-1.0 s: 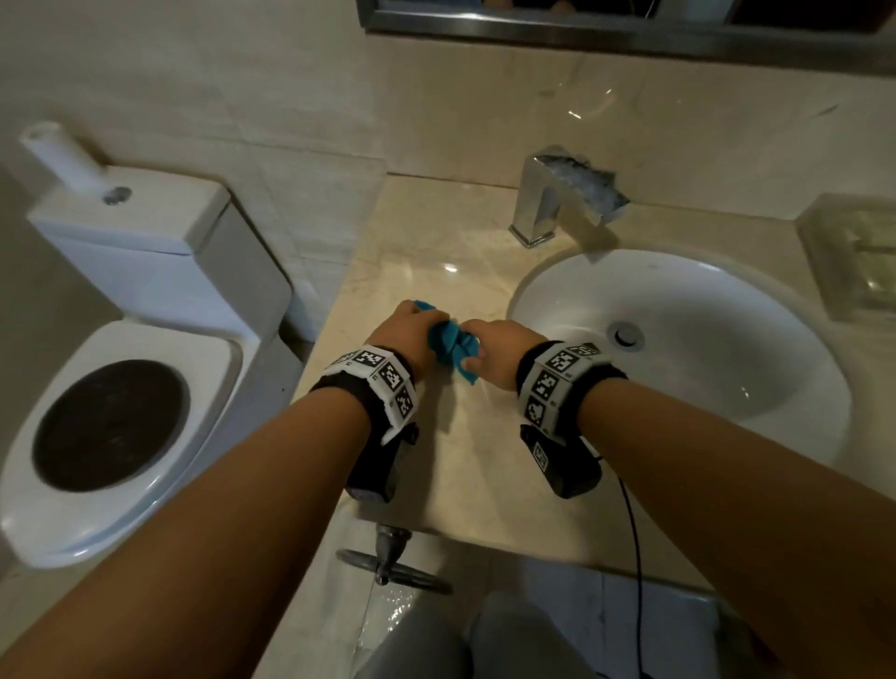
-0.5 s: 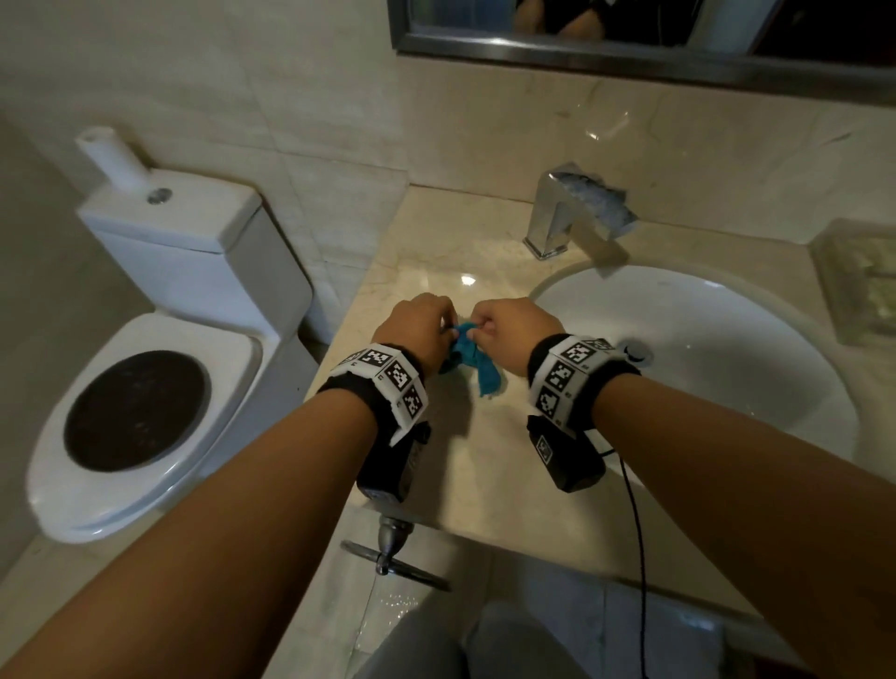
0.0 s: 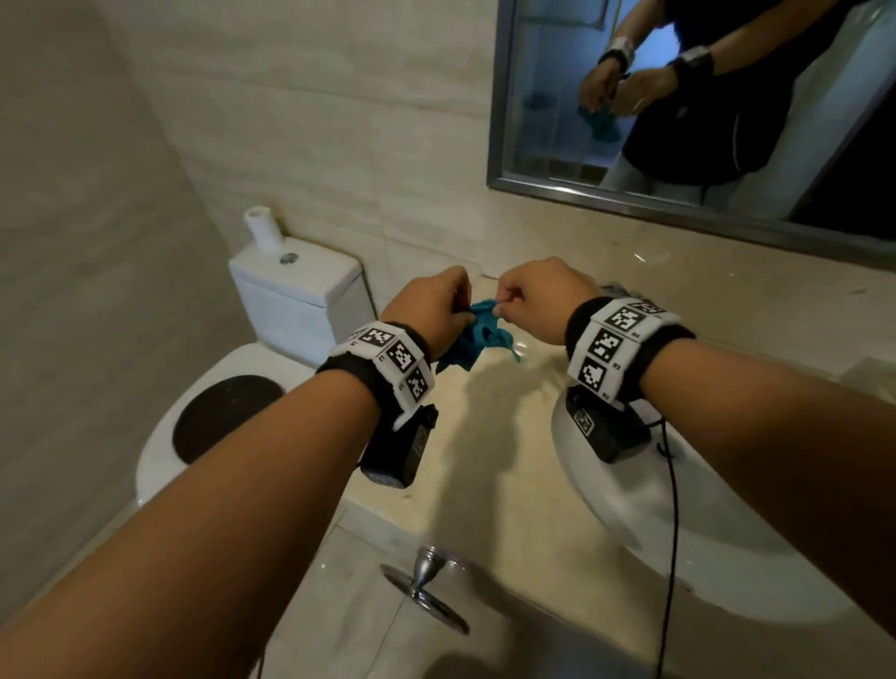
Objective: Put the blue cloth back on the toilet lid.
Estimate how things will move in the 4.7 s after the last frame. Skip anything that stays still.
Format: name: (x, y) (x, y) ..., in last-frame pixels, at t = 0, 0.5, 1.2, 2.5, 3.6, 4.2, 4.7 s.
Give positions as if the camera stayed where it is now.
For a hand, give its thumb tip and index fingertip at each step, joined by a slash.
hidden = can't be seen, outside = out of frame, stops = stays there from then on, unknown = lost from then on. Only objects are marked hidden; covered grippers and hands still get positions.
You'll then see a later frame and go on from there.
blue cloth: (479, 335) (261, 276) outside outside outside outside outside
left hand: (474, 313)/(465, 301) (253, 257)/(239, 251) outside outside outside outside outside
right hand: (494, 302)/(498, 310) (294, 236)/(299, 243) outside outside outside outside outside

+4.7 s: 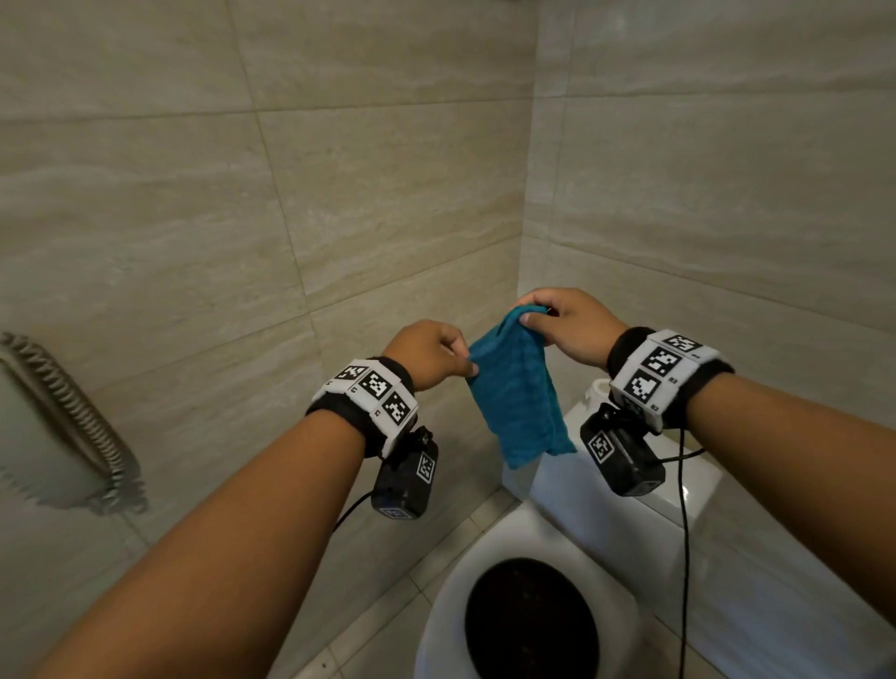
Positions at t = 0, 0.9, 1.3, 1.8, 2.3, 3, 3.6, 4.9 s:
blue cloth: (518, 388) (508, 384) (497, 396) (518, 360) (499, 365) (505, 385) (516, 481) (526, 638)
left hand: (477, 368)/(467, 367) (465, 335)/(450, 333) (463, 332)/(449, 311) (489, 368)/(484, 346) (463, 324)/(470, 325) (473, 354)/(474, 341) (483, 455)/(480, 444) (508, 644)/(506, 608)
right hand: (519, 314)/(506, 319) (514, 319)/(515, 337) (520, 369)/(518, 356) (517, 295)/(510, 317) (535, 349)/(513, 331) (519, 362)/(516, 348) (530, 457)/(538, 443) (540, 638)/(539, 615)

